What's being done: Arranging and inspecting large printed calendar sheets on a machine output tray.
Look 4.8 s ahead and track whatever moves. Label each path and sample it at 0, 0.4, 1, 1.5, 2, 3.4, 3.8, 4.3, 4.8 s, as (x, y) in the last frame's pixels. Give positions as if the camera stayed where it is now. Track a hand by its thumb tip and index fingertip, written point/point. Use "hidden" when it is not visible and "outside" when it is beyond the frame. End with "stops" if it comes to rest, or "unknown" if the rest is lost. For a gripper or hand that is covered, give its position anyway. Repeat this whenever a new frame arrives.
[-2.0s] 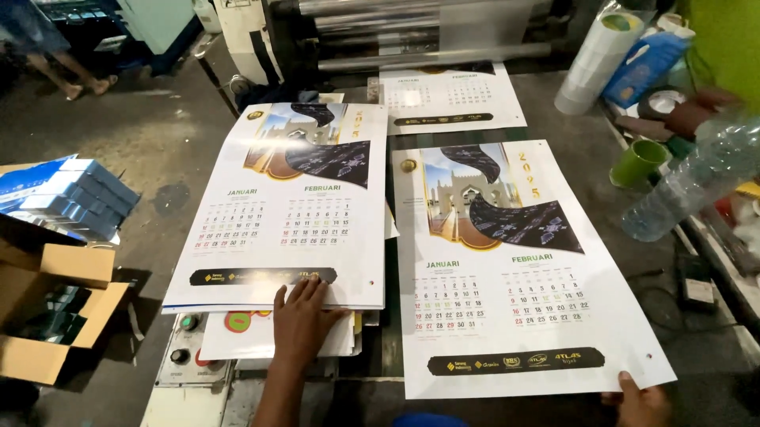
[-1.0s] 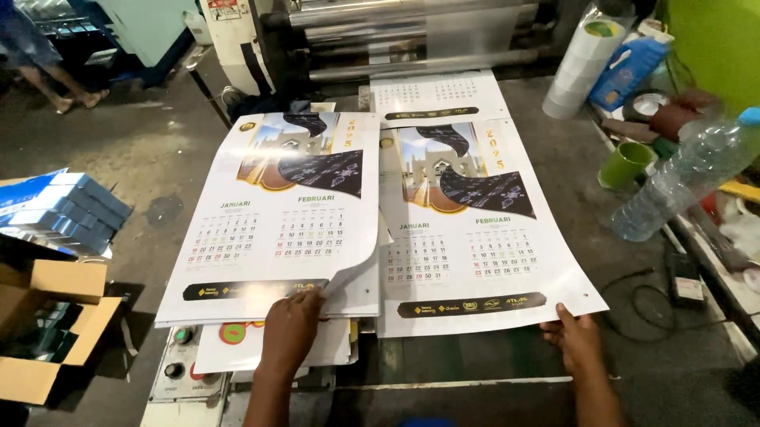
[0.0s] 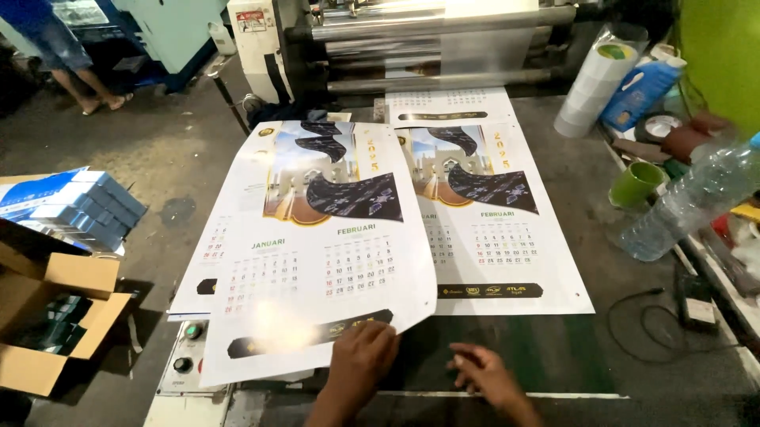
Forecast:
printed calendar sheet: (318, 237) (333, 253) (363, 258) (384, 258) (392, 260) stops
left hand: (395, 339)/(391, 334) (433, 379)/(429, 368) (408, 359)/(405, 343) (393, 346)/(389, 333) (378, 339)/(374, 325) (354, 325)/(346, 304) (322, 313)/(314, 294) stops
right hand: (462, 358)/(457, 346) (443, 360)/(433, 354) (486, 351)/(490, 340) (521, 344)/(518, 336) (529, 345)/(523, 343) stops

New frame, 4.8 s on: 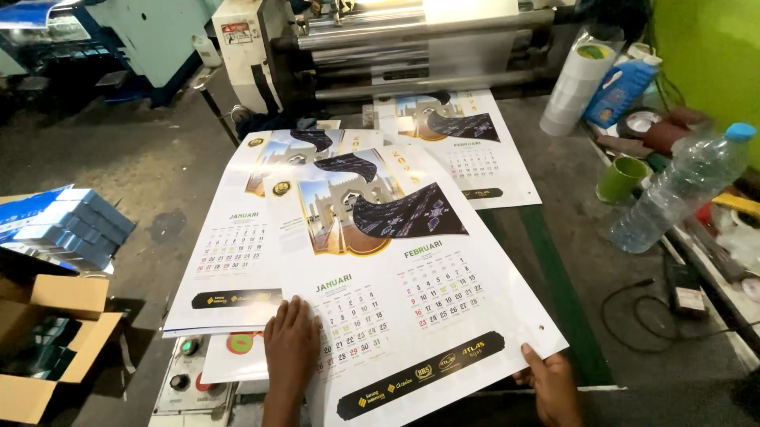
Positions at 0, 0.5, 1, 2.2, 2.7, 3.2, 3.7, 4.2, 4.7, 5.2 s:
printed calendar sheet: (387, 268) (388, 268) (388, 266) (482, 269) (497, 279) (489, 272) (473, 266) (467, 244) (471, 231) (467, 161)
printed calendar sheet: (246, 221) (246, 221) (246, 221) (246, 221) (287, 217) (290, 223) (293, 223) (290, 223) (295, 223) (296, 234)
left hand: (316, 320)/(303, 303) (315, 320)/(302, 303) (315, 319)/(303, 302) (339, 326)/(319, 291) (301, 305)/(300, 299) (295, 299)/(290, 297) (295, 299)/(291, 293) (295, 302)/(292, 292) (295, 305)/(292, 296) (302, 315)/(298, 308)
right hand: (524, 345)/(519, 346) (523, 345)/(516, 346) (522, 346)/(516, 347) (622, 380)/(631, 356) (636, 396)/(645, 369) (619, 399)/(628, 381) (592, 381)/(593, 371) (574, 340)/(572, 341) (564, 320)/(562, 318) (564, 342)/(556, 346)

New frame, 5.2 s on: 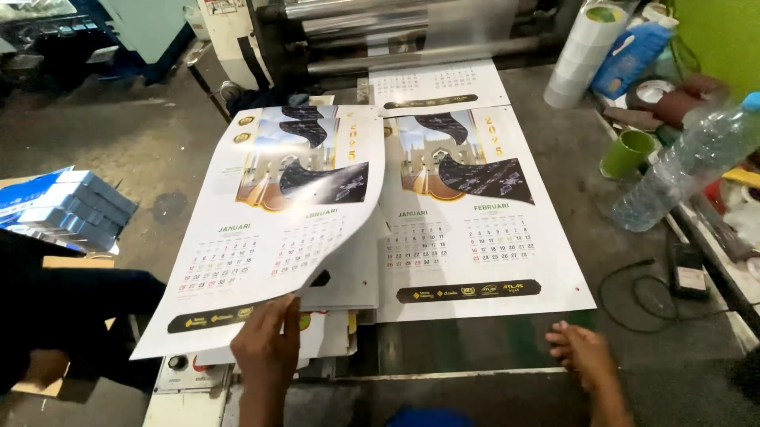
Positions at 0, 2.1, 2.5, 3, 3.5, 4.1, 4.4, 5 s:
printed calendar sheet: (279, 221) (413, 253) stops
left hand: (295, 301)/(291, 294) (188, 383)/(181, 391) (187, 365)/(181, 374) (193, 361)/(182, 376) (196, 361)/(183, 379) (198, 358)/(182, 374) (198, 360)/(182, 372) (193, 350)/(168, 350)

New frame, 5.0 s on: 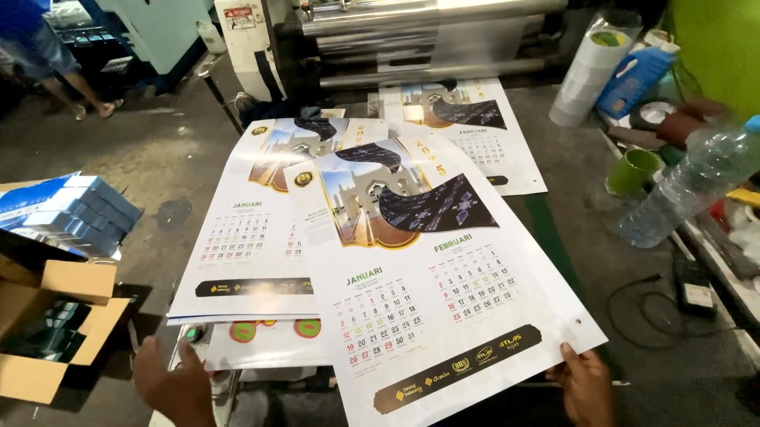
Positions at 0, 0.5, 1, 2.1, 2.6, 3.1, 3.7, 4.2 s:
printed calendar sheet: (416, 261) (416, 268) (451, 255) (501, 268) (501, 256) (488, 245) (474, 209) (468, 180)
printed calendar sheet: (258, 209) (258, 209) (258, 209) (298, 208) (306, 209) (308, 207) (306, 205) (292, 204)
left hand: (193, 356)/(168, 355) (318, 308)/(301, 283) (337, 319)/(317, 286) (310, 315)/(307, 308) (312, 308)/(303, 313) (312, 305)/(302, 311) stops
right hand: (564, 343)/(558, 339) (574, 344)/(571, 334) (605, 350)/(604, 338) (640, 387)/(638, 378) (635, 387)/(635, 375) (610, 370)/(607, 362) (564, 312)/(561, 309) (562, 318)/(567, 314)

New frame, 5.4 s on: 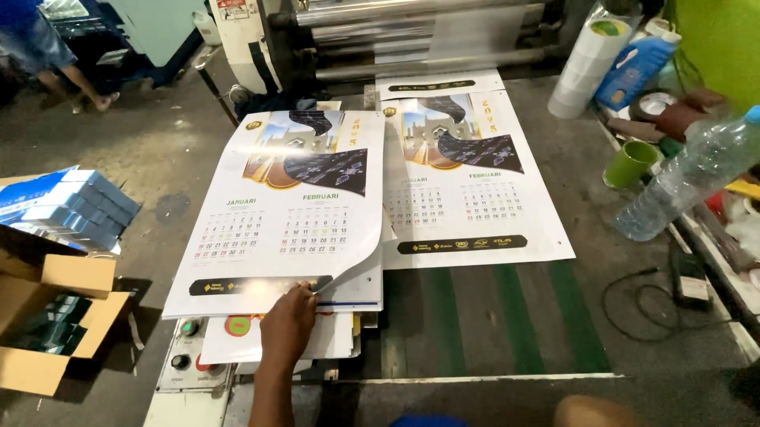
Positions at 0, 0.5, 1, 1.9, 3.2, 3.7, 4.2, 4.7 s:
printed calendar sheet: (285, 202) (284, 203) (284, 203) (278, 208) (364, 255) (440, 239) (484, 250) (497, 265)
left hand: (314, 299)/(309, 293) (312, 297)/(307, 297) (306, 300)/(306, 291) (282, 283)/(279, 281) (380, 334)/(376, 319) (331, 313)/(314, 283) (333, 313)/(314, 287) (328, 314)/(311, 279)

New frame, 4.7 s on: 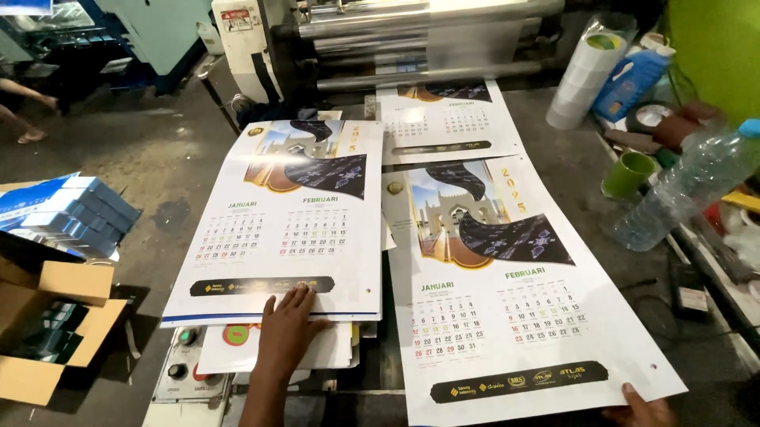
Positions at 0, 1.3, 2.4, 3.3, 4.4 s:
printed calendar sheet: (496, 275) (478, 259) (464, 203) (453, 171) (453, 171)
left hand: (327, 323)/(310, 289) (319, 319)/(311, 312) (316, 310)/(312, 310) (312, 314)/(310, 311) (326, 323)/(313, 302)
right hand: (625, 389)/(639, 359) (590, 367)/(590, 361) (553, 282)/(548, 283) (532, 333)/(528, 329) (522, 336)/(517, 330)

